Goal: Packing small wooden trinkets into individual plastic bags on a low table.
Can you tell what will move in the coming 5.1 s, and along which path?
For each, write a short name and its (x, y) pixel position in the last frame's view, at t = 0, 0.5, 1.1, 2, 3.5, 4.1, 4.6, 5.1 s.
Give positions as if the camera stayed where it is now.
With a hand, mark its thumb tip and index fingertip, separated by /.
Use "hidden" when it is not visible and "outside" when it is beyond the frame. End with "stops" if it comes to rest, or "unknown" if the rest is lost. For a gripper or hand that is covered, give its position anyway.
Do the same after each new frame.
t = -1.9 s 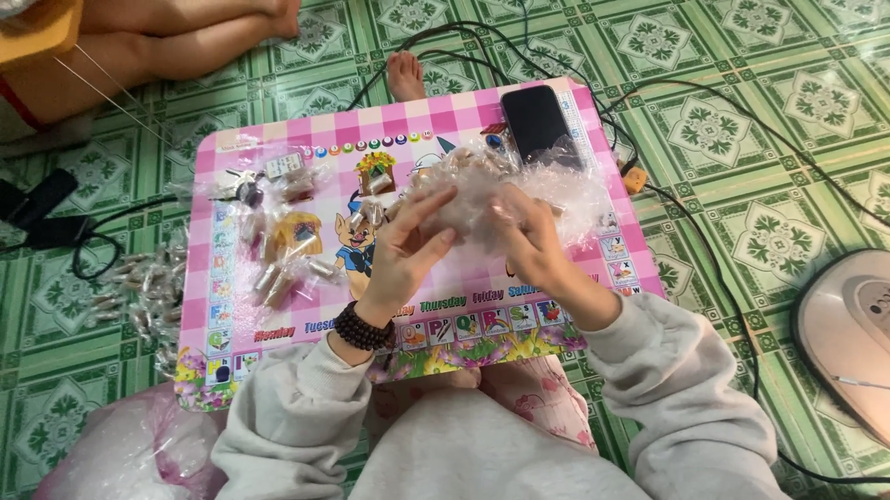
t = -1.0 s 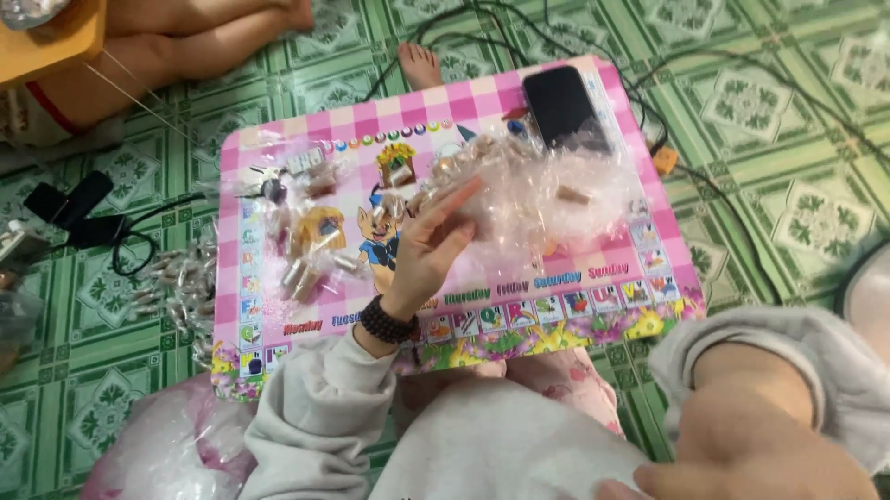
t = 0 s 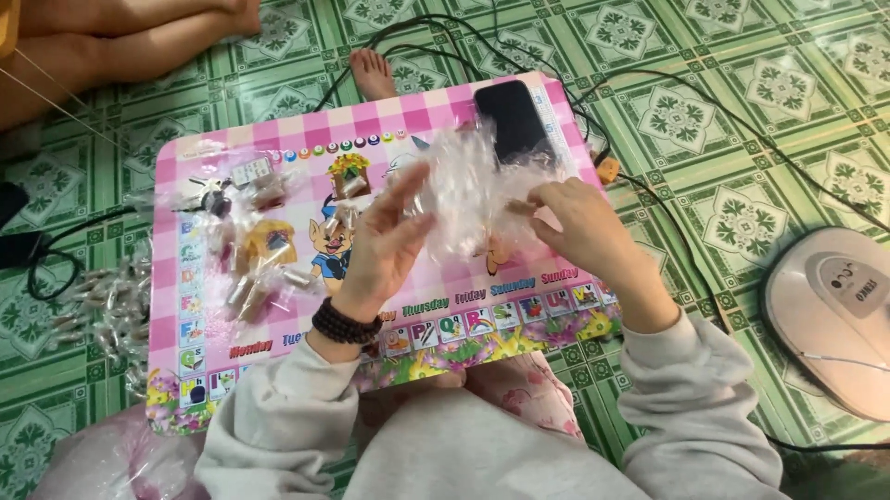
bunch of clear plastic wrappers: (459, 192) (452, 153) (514, 188) (515, 178) hidden hidden hidden hidden
left hand: (429, 216)/(417, 164) (426, 182)/(419, 133) (491, 203)/(483, 159) (514, 224)/(513, 190) (478, 235)/(478, 213) outside (428, 209)/(431, 192) (409, 181)/(414, 184)
right hand: (537, 223)/(531, 203) (524, 222)/(513, 200) (513, 228)/(513, 200) (520, 221)/(518, 204) (471, 197)/(452, 176) outside/(354, 494) (392, 319)/(390, 314) (417, 259)/(408, 255)

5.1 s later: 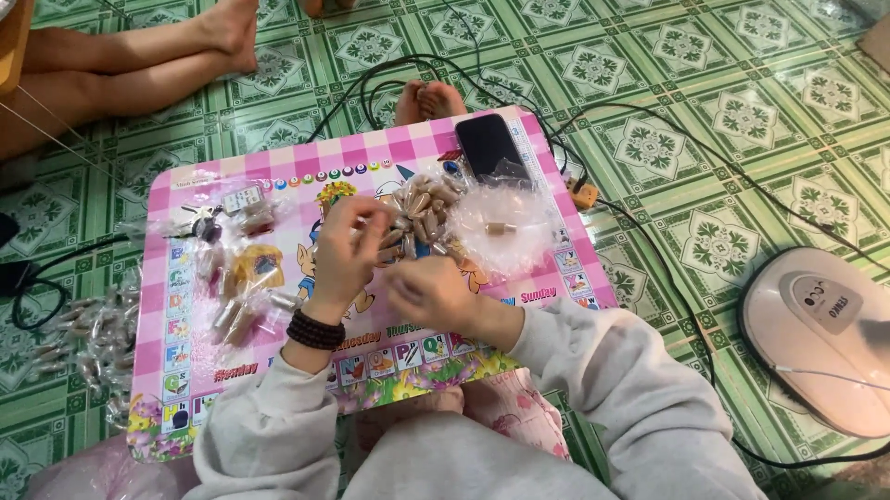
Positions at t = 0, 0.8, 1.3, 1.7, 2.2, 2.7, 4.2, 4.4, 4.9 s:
wooden trinket in clear wrap: hidden hidden hidden hidden hidden hidden (269, 227) (286, 228) (328, 231)
left hand: (384, 211)/(389, 214) (330, 219)/(336, 208) (337, 231)/(328, 228) (328, 232)/(298, 234) (265, 211)/(241, 207) (287, 238)/(276, 211) (345, 220)/(360, 206) (312, 202)/(315, 192) (289, 228)/(278, 210)
right hand: (391, 285)/(383, 281) (390, 292)/(385, 291) (391, 288)/(384, 286) (391, 281)/(385, 282) (393, 283)/(389, 283) (391, 285)/(390, 287) (403, 253)/(393, 216) (407, 256)/(396, 217) (388, 285)/(376, 268)

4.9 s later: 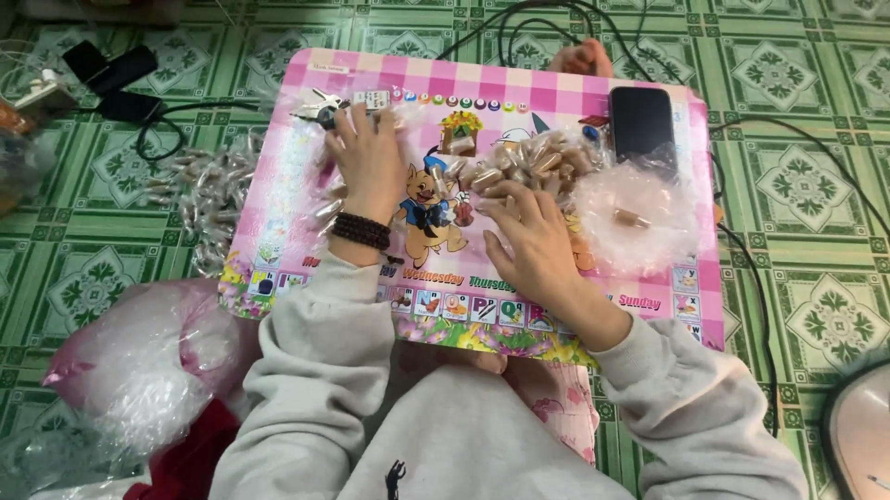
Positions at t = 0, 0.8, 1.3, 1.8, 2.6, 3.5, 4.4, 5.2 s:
wooden trinket in clear wrap: (449, 152) (514, 177) (517, 184) (514, 184) (516, 187) (513, 206) (495, 213) (475, 142)
left hand: (395, 143)/(390, 121) (507, 196)/(496, 184) (500, 173)/(497, 148) (488, 162)/(487, 152) (475, 162)/(491, 141) (485, 219)/(510, 185) (468, 224)/(480, 232) (471, 151)/(463, 129)
right hand: (487, 227)/(482, 206) (508, 198)/(526, 170) (502, 207)/(525, 175) (507, 198)/(528, 184) (512, 200)/(520, 180) (529, 217)/(526, 200) (509, 228)/(511, 193) (499, 217)/(516, 167)

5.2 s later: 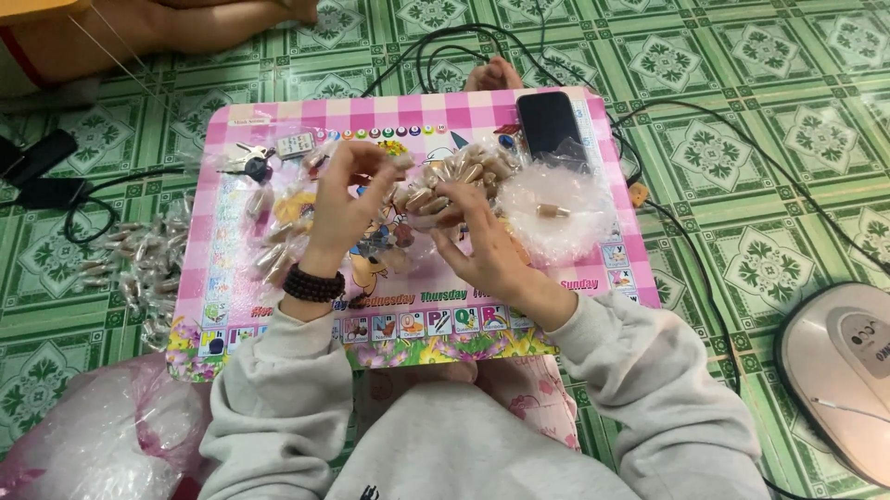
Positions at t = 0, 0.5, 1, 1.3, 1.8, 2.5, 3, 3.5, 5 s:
wooden trinket in clear wrap: hidden hidden hidden hidden (388, 174) (427, 220) (427, 228) (438, 208) (431, 200)
left hand: (398, 172)/(387, 152) (341, 176)/(349, 161) (336, 179)/(340, 160) (347, 179)/(319, 151) (376, 176)/(378, 160) (413, 214)/(425, 201) (401, 222)/(414, 214) (427, 227)/(432, 210) (418, 184)/(419, 190)
right hand: (434, 229)/(439, 180) (430, 232)/(420, 230) (432, 237)/(422, 237) (431, 235)/(423, 234) (441, 226)/(430, 213) (443, 222)/(442, 214) (455, 215)/(451, 211) (433, 228)/(466, 172) (434, 218)/(444, 185)

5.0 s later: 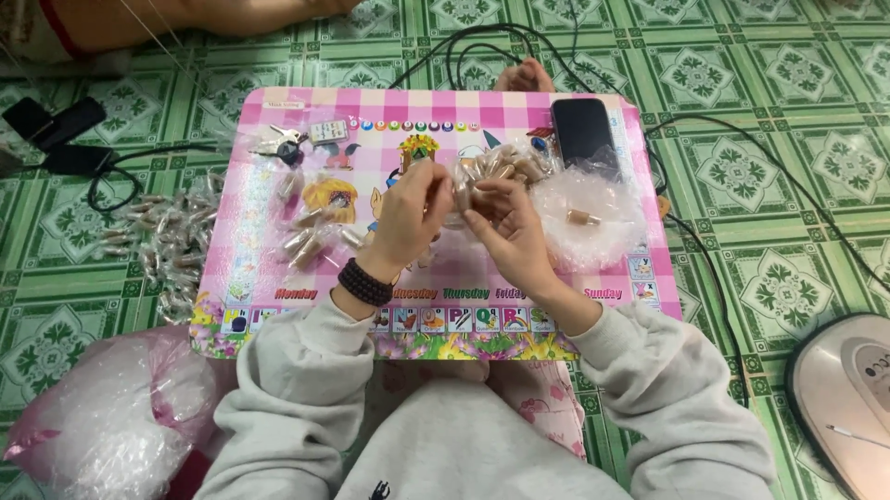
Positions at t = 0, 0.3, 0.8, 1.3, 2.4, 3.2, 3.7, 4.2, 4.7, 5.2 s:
wooden trinket in clear wrap: (463, 194) (470, 190) (478, 191) (481, 189) (482, 192) (458, 210) hidden hidden hidden hidden
left hand: (450, 178)/(450, 183) (449, 175)/(460, 186) (435, 172)/(447, 179) (448, 184)/(474, 182) (454, 191)/(467, 146) (435, 194)/(444, 129) (433, 197)/(446, 133) (430, 195)/(439, 124) (424, 191)/(429, 122) (424, 192)/(431, 122)
right hand: (463, 213)/(475, 180) (481, 206)/(489, 185) (489, 198)/(500, 180) (499, 199)/(497, 181) (498, 196)/(502, 181) (479, 211)/(473, 202) (476, 215)/(468, 189) (476, 215)/(479, 176) (473, 215)/(482, 169) (473, 221)/(478, 174)

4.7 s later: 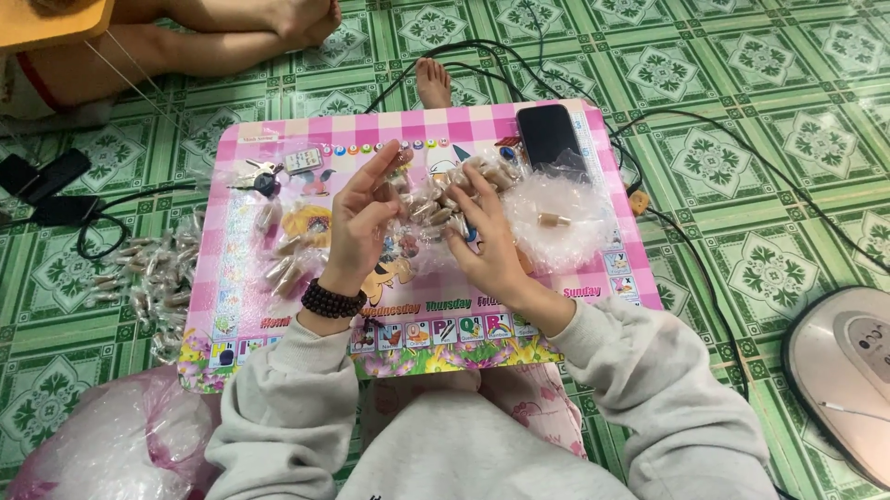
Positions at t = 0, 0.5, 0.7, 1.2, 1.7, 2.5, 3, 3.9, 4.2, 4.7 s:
left hand: (394, 209)/(392, 143) (394, 210)/(394, 144) (390, 209)/(389, 142) (388, 210)/(388, 141) (409, 220)/(423, 156) (384, 210)/(420, 172) (419, 219)/(439, 179) (331, 199)/(324, 190) (328, 236)/(314, 235) (212, 275)/(209, 278)
right hand: (445, 228)/(448, 184) (446, 234)/(445, 189) (447, 233)/(448, 185) (440, 241)/(438, 189) (446, 224)/(466, 219) (461, 225)/(453, 219) (436, 268)/(439, 259) (436, 296)/(406, 271) (430, 290)/(401, 273) (450, 268)/(408, 253)

